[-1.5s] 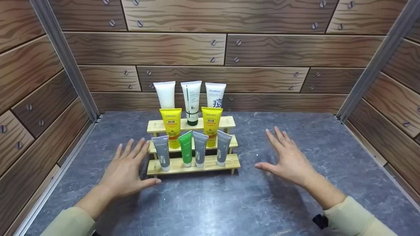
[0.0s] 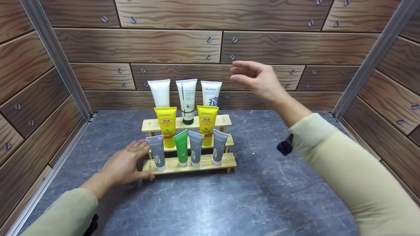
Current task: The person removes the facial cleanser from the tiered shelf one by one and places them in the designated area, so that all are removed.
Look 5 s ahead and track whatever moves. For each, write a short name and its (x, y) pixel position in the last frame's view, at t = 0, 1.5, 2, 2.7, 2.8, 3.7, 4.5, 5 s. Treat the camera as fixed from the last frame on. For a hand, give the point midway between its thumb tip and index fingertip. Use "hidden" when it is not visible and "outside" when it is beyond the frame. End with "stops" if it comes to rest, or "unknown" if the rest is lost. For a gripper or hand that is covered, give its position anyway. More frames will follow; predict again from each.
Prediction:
white cleanser tube with blue band: (211, 100) (210, 99) (224, 96) (257, 98) (260, 103) (255, 130) (246, 143) (242, 147)
right hand: (237, 76) (217, 99) (234, 86) (267, 88) (270, 91) (263, 119) (252, 132) (249, 136)

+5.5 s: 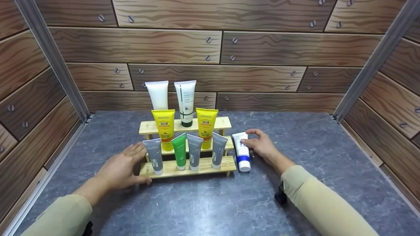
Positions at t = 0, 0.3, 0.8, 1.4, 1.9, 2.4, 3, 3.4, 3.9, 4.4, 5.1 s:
right hand: (249, 140) (249, 141) (250, 141) (251, 142) (256, 138) (262, 121) (258, 100) (245, 85) (227, 78) (210, 78) (197, 89)

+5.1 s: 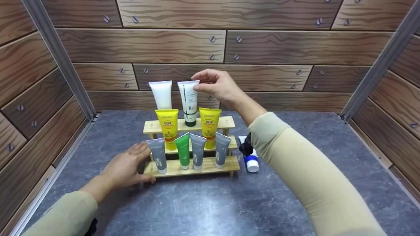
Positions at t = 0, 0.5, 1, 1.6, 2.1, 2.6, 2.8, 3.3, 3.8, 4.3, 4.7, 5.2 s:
white printed tube with black line and green cap: (190, 103) (189, 103) (189, 103) (192, 103) (206, 95) (230, 86) (239, 85) (254, 91) (261, 101) (267, 113) (270, 122) (271, 130)
right hand: (200, 88) (195, 96) (195, 98) (200, 95) (213, 87) (237, 77) (247, 75) (261, 79) (268, 88) (273, 101) (276, 109) (277, 117)

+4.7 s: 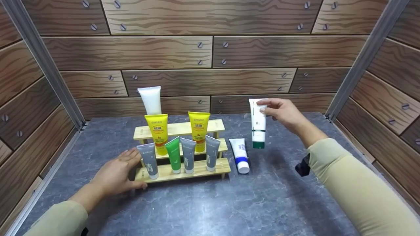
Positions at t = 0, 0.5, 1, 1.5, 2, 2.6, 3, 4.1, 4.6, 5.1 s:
white printed tube with black line and green cap: (259, 123) (260, 131) (261, 138) (260, 144) (259, 149) (260, 152) stops
right hand: (263, 111) (265, 119) (265, 125) (264, 131) (263, 135) (263, 138) (262, 140) stops

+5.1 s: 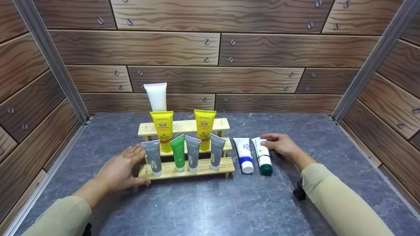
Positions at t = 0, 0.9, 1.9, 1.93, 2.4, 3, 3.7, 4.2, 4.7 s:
right hand: (265, 143) (266, 142) (267, 143) (268, 143) (272, 141) (269, 119) (229, 75) (184, 71) (165, 79)

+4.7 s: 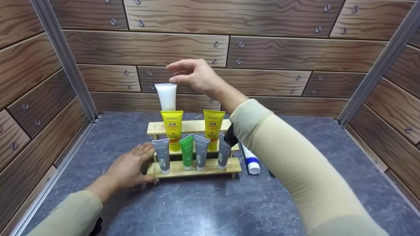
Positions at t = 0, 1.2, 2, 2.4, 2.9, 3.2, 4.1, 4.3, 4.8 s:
plain white tube with green cap: (168, 104) (167, 104) (170, 95) (178, 80) (211, 59) (236, 60) (284, 100) (291, 109) (297, 130)
right hand: (176, 80) (171, 102) (177, 91) (186, 73) (221, 50) (245, 49) (291, 88) (296, 97) (301, 118)

